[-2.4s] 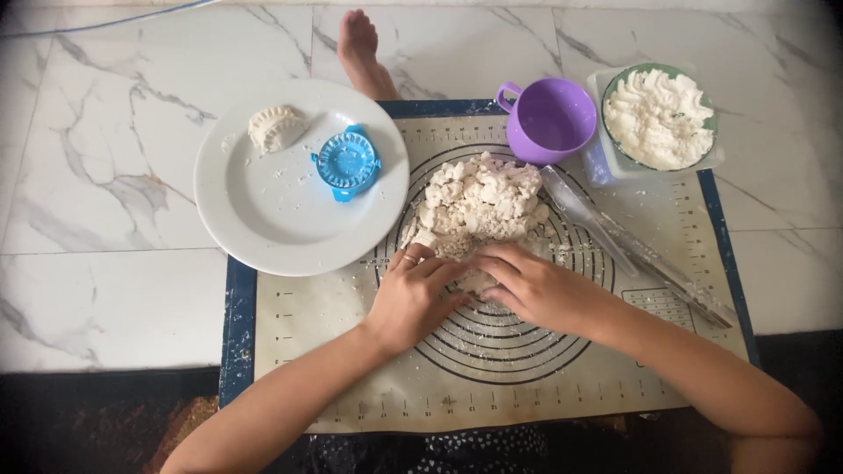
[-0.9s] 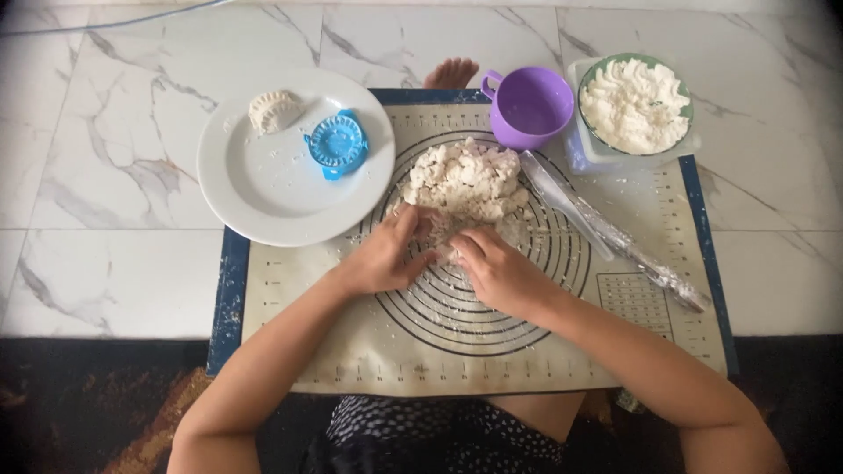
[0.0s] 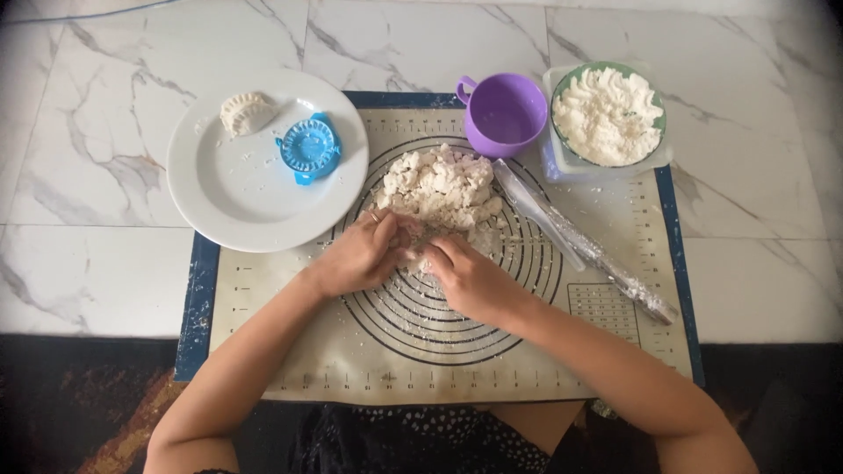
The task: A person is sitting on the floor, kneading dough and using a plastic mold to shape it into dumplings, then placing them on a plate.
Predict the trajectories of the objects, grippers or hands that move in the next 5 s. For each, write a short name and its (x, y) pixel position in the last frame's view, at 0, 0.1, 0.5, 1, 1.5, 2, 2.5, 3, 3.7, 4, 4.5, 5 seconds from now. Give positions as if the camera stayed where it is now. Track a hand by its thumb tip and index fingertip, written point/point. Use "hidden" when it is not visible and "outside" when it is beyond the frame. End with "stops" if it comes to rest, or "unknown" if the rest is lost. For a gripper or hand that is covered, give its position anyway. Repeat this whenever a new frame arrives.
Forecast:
left hand: (410, 250)/(410, 235) (410, 251)/(410, 234) (418, 295)/(419, 248) (417, 267)/(417, 251) (415, 252)/(412, 246) (417, 282)/(412, 254) (413, 287)/(419, 251) (420, 268)/(413, 258) (408, 238)/(410, 238) (412, 244)/(404, 244) (421, 278)/(413, 252) (415, 270)/(416, 256)
right hand: (435, 264)/(422, 250) (432, 265)/(424, 251) (438, 276)/(427, 252) (438, 263)/(419, 249) (447, 267)/(417, 246) (444, 274)/(423, 263) (440, 283)/(430, 254) (440, 275)/(427, 261) (446, 253)/(424, 240) (442, 248)/(423, 237) (439, 275)/(430, 261) (436, 273)/(428, 255)

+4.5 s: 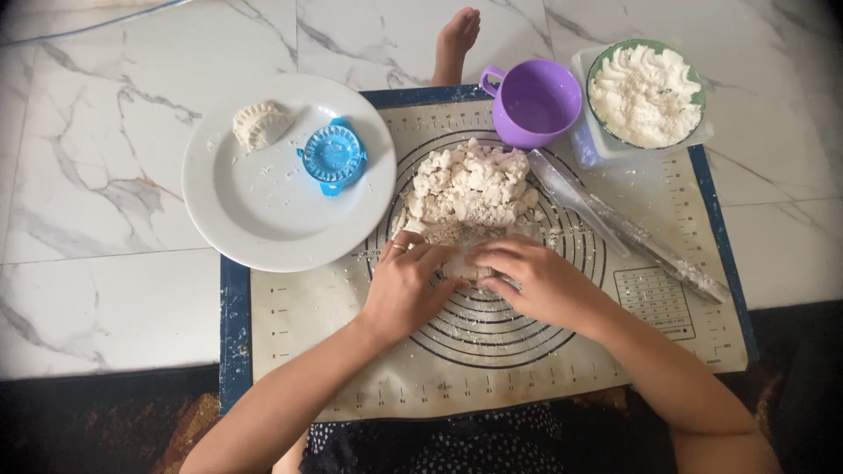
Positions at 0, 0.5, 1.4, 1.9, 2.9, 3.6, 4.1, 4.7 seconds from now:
left hand: (469, 281)/(456, 254) (462, 273)/(461, 258) (462, 268)/(453, 249) (459, 278)/(458, 254) (456, 257)/(450, 252) (455, 261)/(455, 241) (470, 296)/(465, 240) (466, 282)/(463, 233)
right hand: (488, 276)/(475, 261) (483, 274)/(474, 256) (483, 253)/(466, 245) (482, 268)/(473, 253) (486, 256)/(463, 249) (479, 280)/(467, 248) (479, 287)/(463, 256) (486, 269)/(463, 257)

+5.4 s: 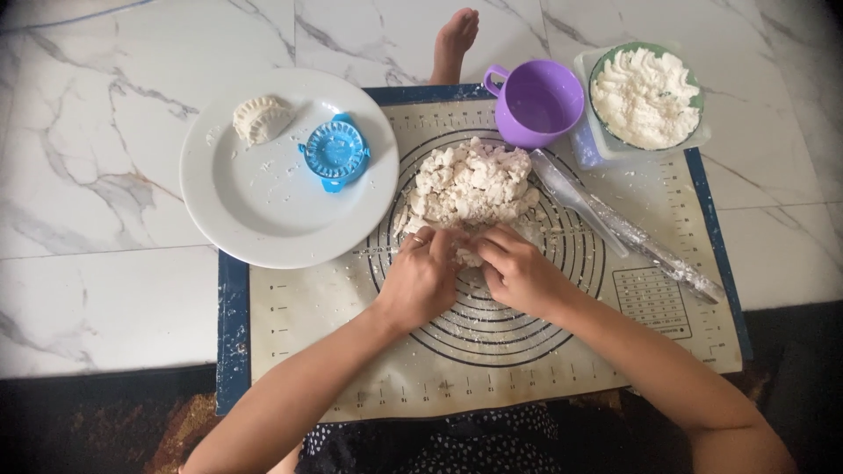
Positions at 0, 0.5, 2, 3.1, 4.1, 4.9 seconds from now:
small lump of white dough: (468, 255) (465, 282) (462, 272) (476, 263) (479, 273) (475, 270)
left hand: (460, 259)/(460, 232) (470, 307)/(454, 258) (471, 284)/(453, 254) (461, 261)/(460, 261) (461, 271)/(463, 258) (458, 271)/(469, 241)
right hand: (488, 255)/(467, 250) (496, 288)/(475, 280) (486, 277)/(470, 265) (495, 263)/(475, 256) (494, 285)/(483, 259) (494, 282)/(472, 263)

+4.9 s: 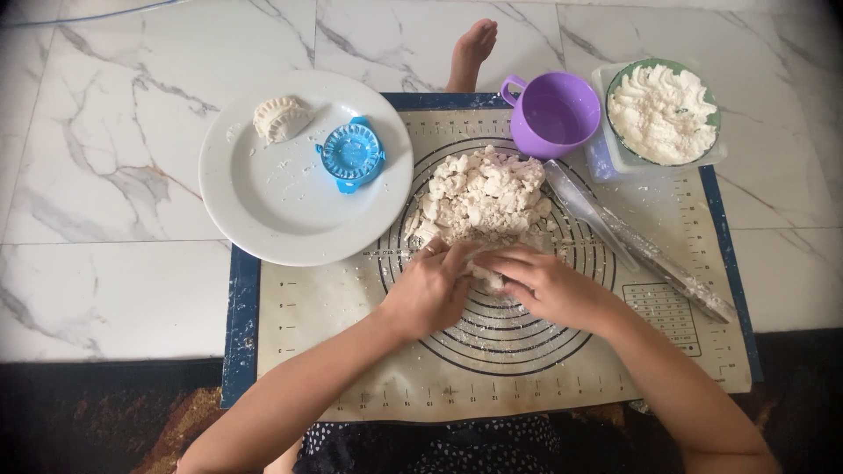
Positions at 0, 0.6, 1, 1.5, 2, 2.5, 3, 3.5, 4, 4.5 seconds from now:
left hand: (468, 273)/(480, 245) (468, 299)/(479, 237) (470, 283)/(470, 253) (477, 290)/(477, 261) (472, 278)/(472, 263) (469, 267)/(470, 262) (463, 267)/(470, 255) (469, 281)/(468, 256) (468, 280)/(472, 253) (476, 272)/(469, 258)
right hand: (503, 286)/(481, 266) (497, 261)/(469, 252) (497, 261)/(474, 252) (503, 290)/(491, 262) (492, 281)/(481, 260) (505, 263)/(484, 254) (493, 285)/(486, 256) (496, 260)/(476, 252) (493, 279)/(478, 261) (486, 272)/(478, 255)

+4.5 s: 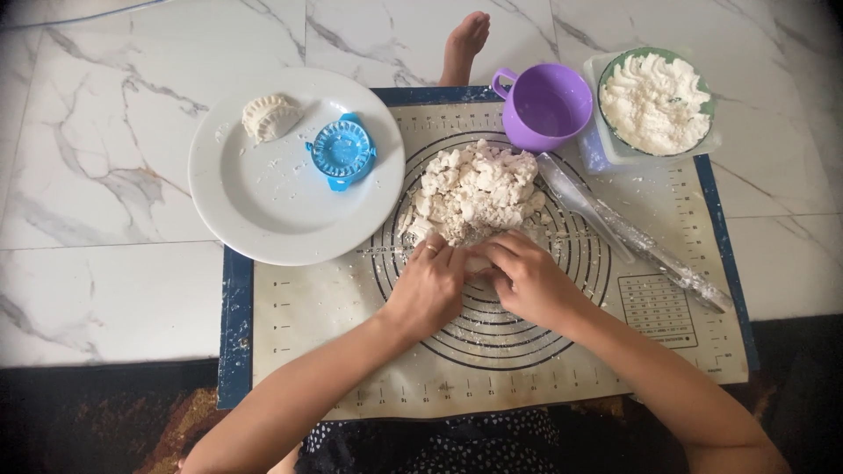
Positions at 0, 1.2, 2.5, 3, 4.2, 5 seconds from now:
left hand: (471, 269)/(464, 255) (463, 264)/(469, 247) (480, 289)/(468, 229) (474, 280)/(470, 234) (461, 260)/(472, 223) (458, 248)/(477, 221)
right hand: (482, 269)/(474, 252) (508, 278)/(487, 256) (500, 282)/(478, 253) (491, 269)/(470, 253) (486, 259)/(472, 252) (489, 256)/(470, 249)

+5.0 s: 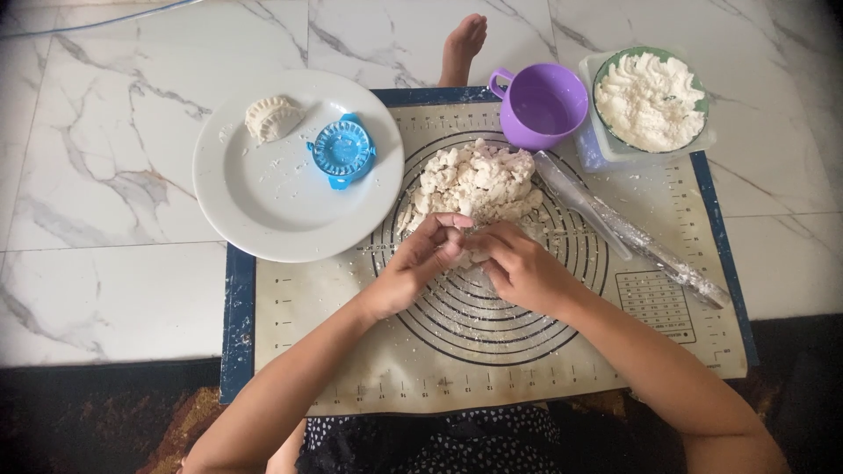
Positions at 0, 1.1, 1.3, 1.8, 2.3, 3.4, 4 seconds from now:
small lump of white dough: (464, 253) (481, 266) (479, 266) (476, 260) (476, 272) (483, 262) (488, 262)
left hand: (456, 246)/(475, 220) (469, 271)/(469, 263) (468, 266)/(471, 262) (467, 262)/(465, 262) (477, 280)/(470, 257) (472, 268)/(473, 266) (464, 259)/(466, 251)
right hand: (487, 255)/(468, 247) (494, 270)/(482, 253) (490, 264)/(473, 252) (491, 258)/(472, 253) (500, 275)/(482, 260) (498, 265)/(482, 254) (509, 273)/(487, 249)

